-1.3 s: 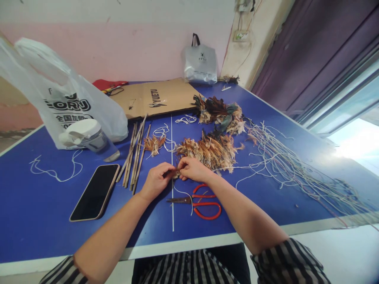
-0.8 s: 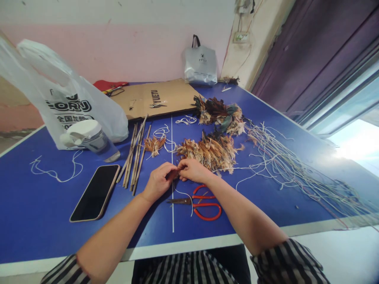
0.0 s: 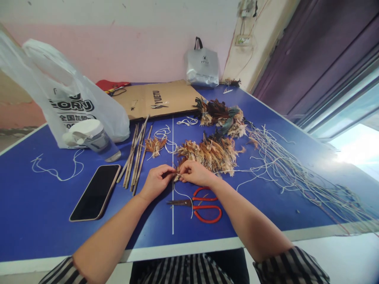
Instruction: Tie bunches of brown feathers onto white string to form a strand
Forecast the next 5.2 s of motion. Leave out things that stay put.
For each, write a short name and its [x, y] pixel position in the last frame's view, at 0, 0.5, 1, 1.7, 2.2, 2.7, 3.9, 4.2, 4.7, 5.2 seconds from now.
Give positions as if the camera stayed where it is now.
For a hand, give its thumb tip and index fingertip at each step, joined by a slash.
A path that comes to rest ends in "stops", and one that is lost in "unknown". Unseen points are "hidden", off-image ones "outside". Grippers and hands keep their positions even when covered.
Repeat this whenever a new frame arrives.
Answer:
small brown feather bunch: [175, 176] [176, 175] [175, 173] [156, 146] stops
left hand: [174, 174]/[177, 173] [169, 174]/[174, 172] [168, 172]/[171, 169] [159, 157]/[158, 158] [153, 153]/[152, 156] [189, 167]/[189, 170] [187, 161]/[186, 163] [188, 163]/[189, 163] [184, 169]/[185, 169] [184, 168]/[185, 167]
right hand: [182, 177]/[181, 176] [188, 182]/[188, 182] [187, 180]/[187, 182] [187, 164]/[183, 155] [201, 152]/[196, 149] [201, 163]/[200, 168] [197, 158]/[195, 162] [190, 158]/[190, 169] [184, 162]/[187, 170] [183, 163]/[184, 165]

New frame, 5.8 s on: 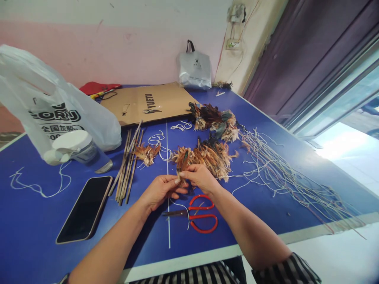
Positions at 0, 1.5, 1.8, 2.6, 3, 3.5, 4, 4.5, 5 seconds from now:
small brown feather bunch: [181, 171] [159, 156] [164, 159] [177, 164] [178, 164] [177, 165] [171, 163] [172, 162] [176, 165]
left hand: [183, 181]/[186, 183] [168, 169]/[170, 168] [171, 171]/[173, 171] [182, 176]/[185, 175] [183, 176]/[185, 174] [182, 175]/[183, 174] [178, 174]/[179, 174] [180, 175]/[183, 175] [182, 177]/[185, 178]
right hand: [179, 173]/[183, 178] [194, 165]/[192, 165] [187, 170]/[191, 170] [194, 169]/[193, 172] [187, 172]/[190, 176] [192, 169]/[198, 174] [190, 166]/[195, 171] [181, 174]/[182, 178] [183, 176]/[185, 180]

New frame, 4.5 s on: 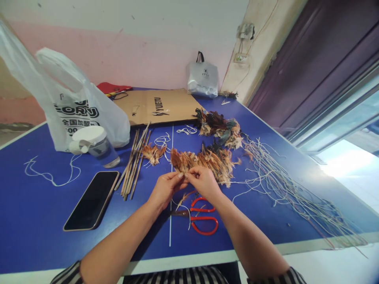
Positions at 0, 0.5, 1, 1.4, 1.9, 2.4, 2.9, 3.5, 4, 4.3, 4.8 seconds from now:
small brown feather bunch: [178, 163] [182, 165] [173, 161] [179, 165] [168, 155] [174, 163] [181, 168] [182, 171] [187, 165] [190, 165] [188, 166]
left hand: [185, 175]/[188, 175] [187, 177]/[190, 179] [178, 172]/[180, 171] [184, 175]/[187, 177] [176, 169]/[176, 171] [177, 175]/[178, 178] [180, 181]/[179, 184] [182, 183]/[180, 186] [186, 179]/[188, 180] [188, 182]/[189, 184] [186, 185]/[186, 189]
right hand: [186, 174]/[186, 179] [188, 177]/[189, 181] [181, 182]/[183, 168] [182, 182]/[186, 173] [188, 188]/[186, 184] [189, 183]/[187, 183] [194, 177]/[190, 181] [190, 176]/[185, 177] [183, 176]/[182, 178] [185, 175]/[183, 175] [182, 176]/[182, 177]

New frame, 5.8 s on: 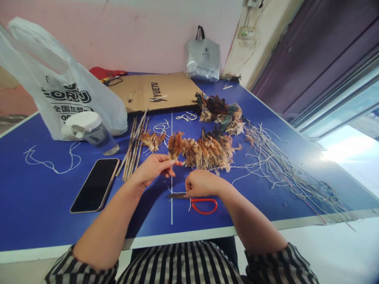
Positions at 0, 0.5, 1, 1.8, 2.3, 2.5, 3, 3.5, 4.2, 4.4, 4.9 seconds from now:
small brown feather bunch: [175, 147] [177, 148] [180, 151] [179, 151] [194, 167] [193, 154] [187, 148] [188, 147] [196, 150] [185, 146] [182, 158]
short white string: [182, 193] [188, 168] [188, 165] [185, 165] [191, 172] [188, 166] [185, 159] [184, 161] [191, 164] [184, 159] [181, 160]
left hand: [177, 162]/[180, 165] [180, 164]/[181, 165] [183, 165]/[185, 166] [179, 164]/[178, 168] [190, 178]/[187, 187] [186, 166]/[186, 171] [183, 160]/[182, 164] [181, 158]/[178, 158] [186, 165]/[183, 168] [180, 158]/[178, 161] [183, 160]/[179, 163]
right hand: [191, 193]/[191, 194] [192, 173]/[190, 173] [191, 169]/[190, 169] [191, 166]/[190, 169] [190, 167]/[191, 169] [188, 166]/[186, 165] [186, 165]/[183, 169] [187, 165]/[185, 169] unknown

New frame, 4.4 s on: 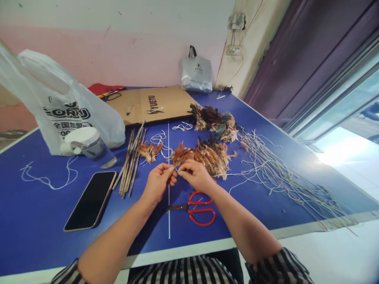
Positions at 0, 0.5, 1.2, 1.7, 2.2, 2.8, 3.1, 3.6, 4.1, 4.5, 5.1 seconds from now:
small brown feather bunch: [180, 156] [178, 168] [174, 177] [178, 178] [177, 177] [176, 177] [175, 177] [173, 181] [174, 182] [173, 182] [175, 178]
short white string: [176, 170] [175, 171] [179, 177] [179, 176] [177, 174] [177, 177] [175, 178] [175, 181] [172, 180] [173, 179] [176, 184]
left hand: [176, 168]/[174, 171] [178, 170]/[175, 173] [174, 179]/[177, 180] [179, 182]/[178, 185] [176, 175]/[175, 177] [178, 180]/[176, 179] [174, 171]/[174, 173] [178, 178]/[175, 181] [178, 183]/[176, 186] [178, 180]/[176, 184] [176, 183]/[176, 181]
right hand: [180, 172]/[179, 175] [180, 176]/[176, 178] [183, 174]/[182, 177] [184, 176]/[183, 180] [182, 178]/[181, 180] [183, 178]/[181, 180] [180, 179]/[180, 183] [179, 181]/[180, 184] [174, 178]/[177, 180] [180, 179]/[176, 176] [181, 182]/[178, 185]

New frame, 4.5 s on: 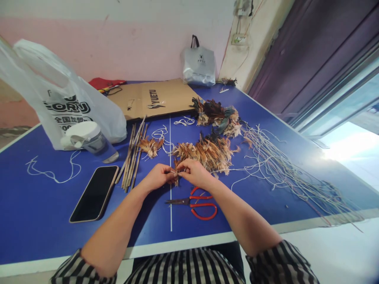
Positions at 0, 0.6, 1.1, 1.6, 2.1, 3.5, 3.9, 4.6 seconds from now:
small brown feather bunch: [175, 177] [177, 173] [175, 175] [175, 174] [175, 176] [172, 161] [176, 161] [179, 164]
short white string: [175, 174] [178, 179] [178, 175] [180, 174] [180, 175] [176, 162] [177, 165] [178, 168]
left hand: [180, 175]/[178, 178] [178, 177]/[178, 176] [180, 178]/[180, 178] [178, 173]/[178, 177] [178, 174]/[177, 177] [168, 163]/[170, 163] [170, 166]/[173, 166] [173, 170]/[173, 172]
right hand: [182, 173]/[177, 171] [183, 177]/[180, 180] [184, 175]/[178, 173] [184, 175]/[176, 175] [184, 175]/[181, 175] [182, 162]/[185, 166] [179, 165]/[181, 167] [184, 169]/[184, 169]

